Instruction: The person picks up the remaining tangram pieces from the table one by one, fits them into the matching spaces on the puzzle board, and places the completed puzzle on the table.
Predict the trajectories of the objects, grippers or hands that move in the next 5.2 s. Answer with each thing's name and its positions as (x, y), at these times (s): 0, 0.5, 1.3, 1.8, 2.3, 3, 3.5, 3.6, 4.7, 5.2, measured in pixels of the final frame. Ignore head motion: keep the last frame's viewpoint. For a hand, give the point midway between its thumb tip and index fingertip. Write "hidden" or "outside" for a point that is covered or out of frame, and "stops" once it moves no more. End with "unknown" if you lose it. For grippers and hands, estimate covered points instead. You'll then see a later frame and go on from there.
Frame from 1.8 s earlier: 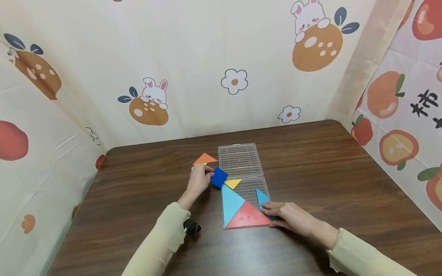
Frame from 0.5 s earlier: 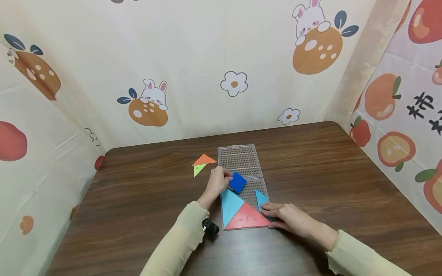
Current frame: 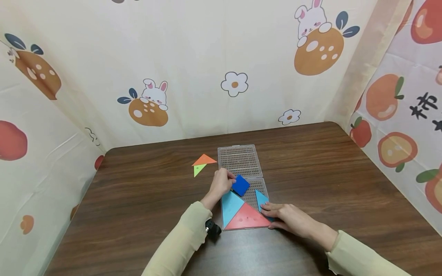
dark blue square tangram piece: (240, 186) (242, 188) (243, 190) (243, 190) (245, 191) (248, 191) (246, 189) stops
left hand: (236, 180) (237, 182) (238, 185) (238, 185) (239, 185) (246, 195) (248, 203) (248, 203) (232, 194) (212, 181)

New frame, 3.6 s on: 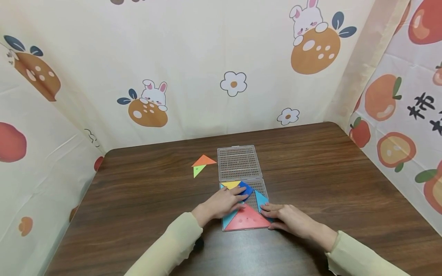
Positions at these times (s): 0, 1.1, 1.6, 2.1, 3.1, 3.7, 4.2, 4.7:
left hand: (247, 204) (231, 194) (212, 181) (200, 179) (198, 175) stops

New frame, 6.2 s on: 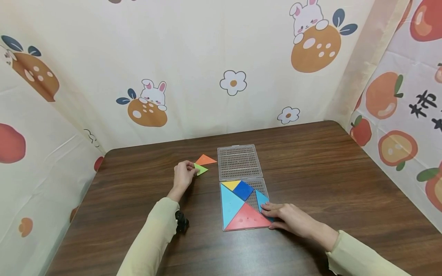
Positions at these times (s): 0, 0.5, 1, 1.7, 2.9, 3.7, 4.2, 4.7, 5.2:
small lime green triangle tangram piece: (200, 169) (202, 169) (208, 172) (223, 179) (245, 191) (252, 197) (253, 198) stops
left hand: (196, 169) (197, 167) (205, 169) (221, 174) (245, 185) (252, 191) (253, 193) stops

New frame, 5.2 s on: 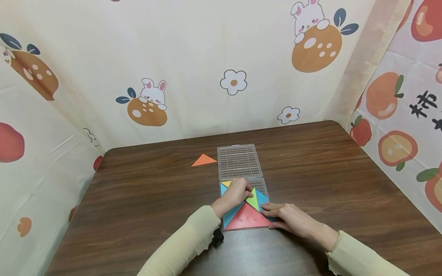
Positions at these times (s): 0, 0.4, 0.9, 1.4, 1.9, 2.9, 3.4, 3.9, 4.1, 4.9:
left hand: (254, 195) (254, 197) (253, 201) (251, 197) (238, 186) (205, 170) (203, 162) (206, 162) (206, 163) (205, 169)

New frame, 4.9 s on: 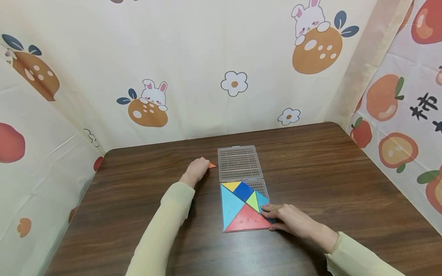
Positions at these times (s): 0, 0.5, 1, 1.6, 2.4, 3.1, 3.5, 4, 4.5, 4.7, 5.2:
orange triangle tangram piece: (211, 166) (211, 166) (209, 162) (202, 158) (201, 166) (203, 171) (202, 171) (203, 172) (203, 172) (203, 173) (206, 175)
left hand: (206, 170) (206, 170) (204, 169) (202, 163) (197, 166) (197, 173) (196, 172) (198, 168) (199, 172) stops

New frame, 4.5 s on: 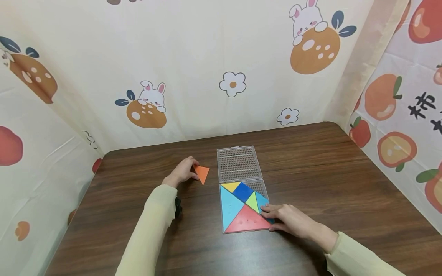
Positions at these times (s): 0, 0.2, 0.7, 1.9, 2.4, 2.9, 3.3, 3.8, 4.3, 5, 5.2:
orange triangle tangram piece: (202, 172) (202, 174) (205, 176) (206, 176) (206, 174) (219, 173) (231, 177) (245, 180) (253, 183) (256, 186) (256, 186)
left hand: (198, 173) (198, 173) (198, 175) (197, 178) (197, 177) (209, 176) (221, 177) (235, 178) (243, 180) (247, 182) (248, 182)

